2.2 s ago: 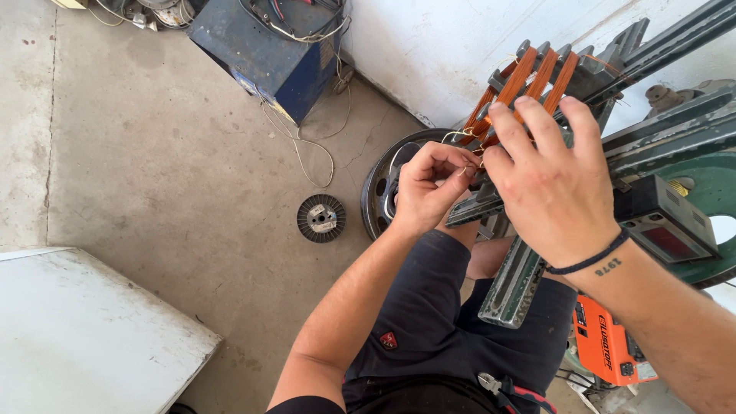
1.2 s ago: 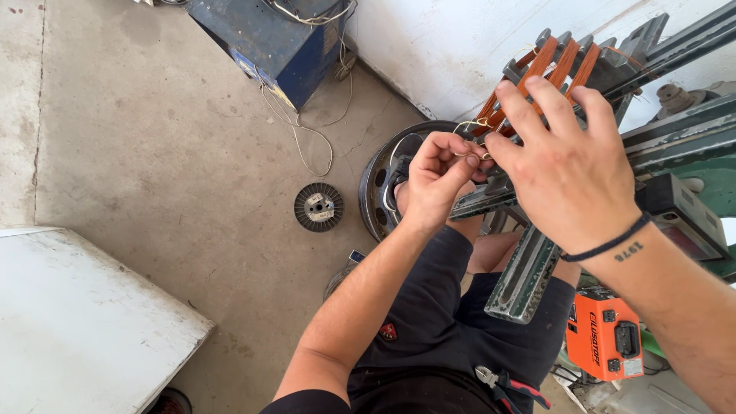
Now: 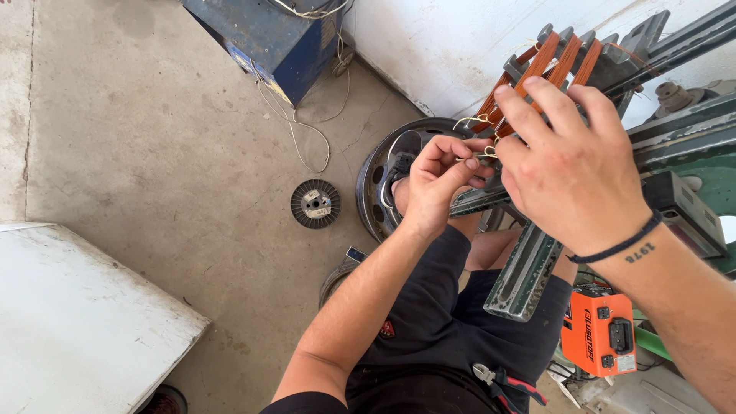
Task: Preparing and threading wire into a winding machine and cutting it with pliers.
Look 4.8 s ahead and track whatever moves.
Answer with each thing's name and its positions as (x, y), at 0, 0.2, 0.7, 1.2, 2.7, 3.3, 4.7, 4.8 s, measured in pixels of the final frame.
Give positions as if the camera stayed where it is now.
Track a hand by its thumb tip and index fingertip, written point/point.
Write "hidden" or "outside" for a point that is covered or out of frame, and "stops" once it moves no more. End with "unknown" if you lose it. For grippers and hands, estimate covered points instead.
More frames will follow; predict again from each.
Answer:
left hand: (475, 163)/(466, 160) (474, 162)/(466, 156) (480, 167)/(471, 163) (481, 170)/(473, 165) (492, 183)/(518, 191) (510, 184)/(506, 185) (495, 175)/(502, 180) (494, 175)/(498, 176)
right hand: (506, 148)/(514, 150) (522, 146)/(529, 158) (488, 156)/(503, 140) (518, 132)/(511, 136) (505, 133)/(500, 139) (520, 108)/(512, 123) (513, 160)/(527, 167) (511, 162)/(523, 162)

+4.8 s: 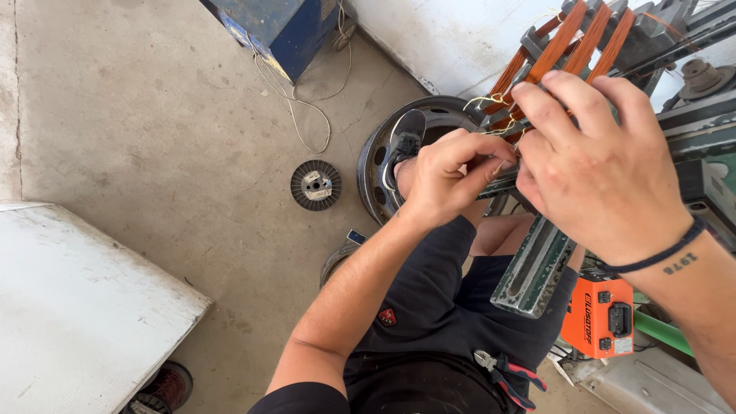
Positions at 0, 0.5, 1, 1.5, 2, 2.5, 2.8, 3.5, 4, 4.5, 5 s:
red and black cutting pliers: (506, 371) (506, 371) (506, 371) (506, 371) (506, 371) (506, 371) (496, 369) (548, 332) (484, 289) (473, 277) (508, 245)
rotating winding frame with copper coils: (605, 67) (605, 67) (605, 67) (605, 67) (605, 67) (605, 67) (605, 67) (605, 67) (605, 67) (605, 67) (583, 105)
bunch of pale yellow tie wire ends: (508, 138) (481, 135) (512, 137) (518, 132) (508, 114) (513, 126) (499, 121) (507, 131) (488, 116) (492, 127) (453, 120)
left hand: (506, 157)/(510, 158) (491, 155)/(497, 159) (506, 166)/(514, 163) (493, 146)/(509, 148) (493, 149)/(505, 145) (541, 148)/(484, 55) (498, 138)/(477, 80) (500, 158)/(457, 84) (481, 125)/(490, 91) (492, 148)/(474, 91) (468, 125)/(463, 116)
right hand: (527, 143)/(539, 144) (506, 114)/(499, 122) (531, 121)/(546, 153) (579, 100)/(586, 123) (526, 125)/(537, 138) (540, 297)/(545, 296) (481, 362)/(501, 324) (543, 332)/(515, 303) (466, 289)/(450, 277) (451, 277)/(447, 274) (488, 227)/(480, 214)

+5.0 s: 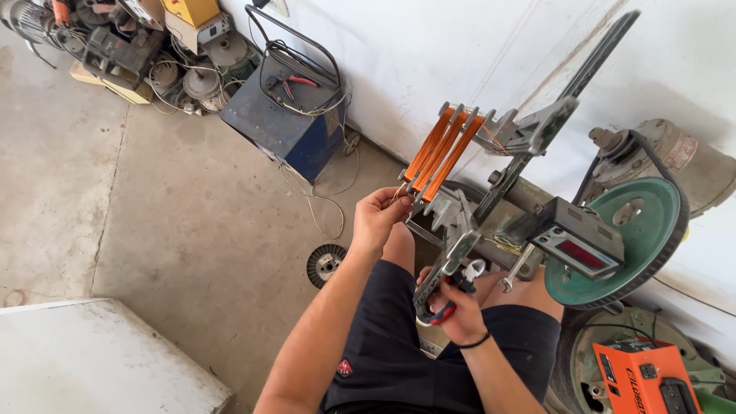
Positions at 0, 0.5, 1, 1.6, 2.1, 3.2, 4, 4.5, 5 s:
red and black cutting pliers: (453, 292) (455, 294) (442, 304) (438, 301) (414, 251) (418, 231) (406, 225) (408, 221) (397, 220)
bunch of pale yellow tie wire ends: (399, 197) (405, 200) (411, 194) (407, 193) (410, 195) (406, 190) (400, 189) (396, 188) (392, 182)
left hand: (409, 199)/(408, 193) (420, 232)/(386, 162) (419, 203)/(420, 193) (405, 201)/(421, 212) (404, 200)/(415, 214) (404, 201)/(417, 211) (392, 196)/(402, 209) (390, 195)/(401, 211) (377, 186)/(390, 198)
right hand: (441, 280)/(434, 270) (443, 284)/(428, 273) (440, 283)/(432, 270) (450, 292)/(438, 295) (392, 261)/(394, 248) (402, 255)/(401, 251) (386, 257)/(382, 233) (396, 250)/(394, 232) (383, 249)/(375, 231)

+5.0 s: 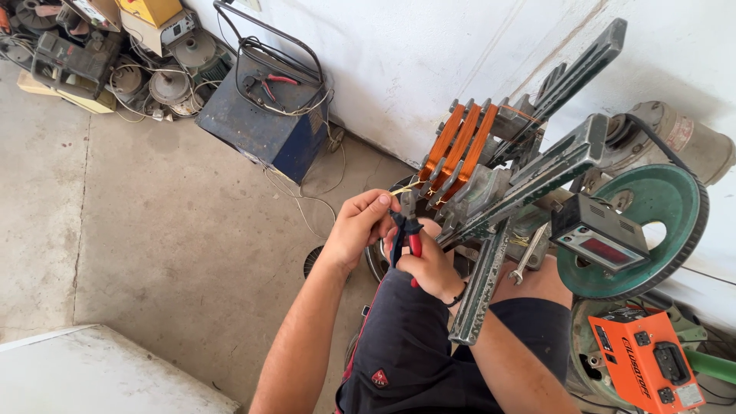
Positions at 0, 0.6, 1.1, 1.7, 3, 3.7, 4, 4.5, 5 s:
red and black cutting pliers: (409, 228) (413, 218) (451, 304) (503, 344) (479, 322) stops
bunch of pale yellow tie wire ends: (404, 190) (397, 189) (444, 272) hidden (522, 242) stops
left hand: (387, 195)/(401, 206) (387, 194)/(399, 207) (434, 277)/(441, 282) (515, 252)/(519, 247) (450, 273)/(443, 236) (420, 184)/(420, 187) (394, 214)/(394, 214) (433, 190)/(430, 187) (400, 221)/(400, 227)
right hand: (395, 257)/(385, 238) (391, 250)/(385, 234) (447, 326)/(433, 321) (497, 370)/(480, 345) (470, 345)/(458, 322) stops

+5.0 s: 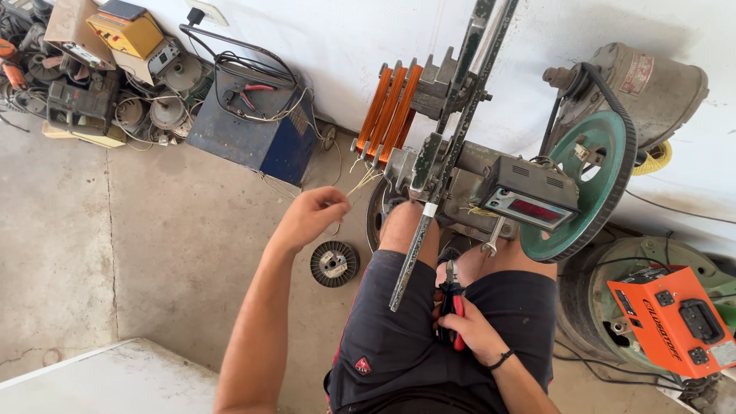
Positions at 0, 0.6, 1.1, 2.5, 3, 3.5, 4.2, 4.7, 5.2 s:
red and black cutting pliers: (452, 297) (451, 298) (448, 298) (442, 296) (441, 296) (441, 297) (441, 297) (435, 290) (417, 258)
left hand: (345, 207)/(348, 213) (394, 179)/(377, 152) (368, 180)/(379, 192) (365, 170)/(356, 151) (369, 181)/(375, 187) (377, 188)/(361, 168) (364, 179)/(369, 177) (351, 183)/(363, 196) (366, 197)/(373, 189)
right hand: (440, 320)/(432, 303) (440, 322)/(432, 303) (438, 322)/(428, 303) (431, 319)/(423, 302) (431, 321)/(422, 303) (432, 321)/(424, 303) (432, 320)/(423, 302) (424, 310)/(420, 292) (405, 283)/(399, 267)

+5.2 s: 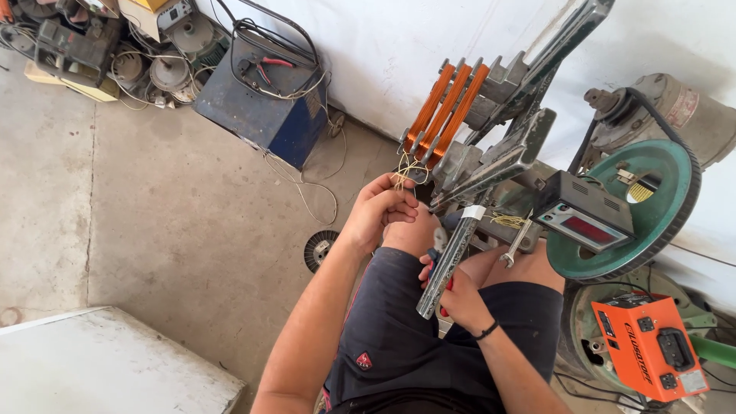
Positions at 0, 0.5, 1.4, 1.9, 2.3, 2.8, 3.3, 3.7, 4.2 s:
red and black cutting pliers: (439, 260) (439, 256) (419, 206) (410, 211) (415, 204) (413, 200) (402, 201) (406, 196) (398, 195)
bunch of pale yellow tie wire ends: (408, 171) (409, 170) (408, 172) (403, 167) (403, 171) (399, 170) (392, 165) (392, 168) (377, 167)
left hand: (404, 191)/(410, 184) (396, 169)/(395, 200) (398, 173)/(394, 203) (389, 170)/(387, 198) (389, 170)/(387, 199) (388, 170)/(386, 199) (379, 163)/(378, 192) (378, 161)/(376, 190) (363, 159)/(363, 188)
right hand: (425, 283)/(419, 266) (423, 282)/(423, 257) (407, 230)/(407, 218) (403, 233)/(395, 223) (409, 227)/(407, 211) (406, 227)/(404, 214) (402, 225)/(395, 216) (397, 222)/(391, 203) (392, 222)/(381, 207)

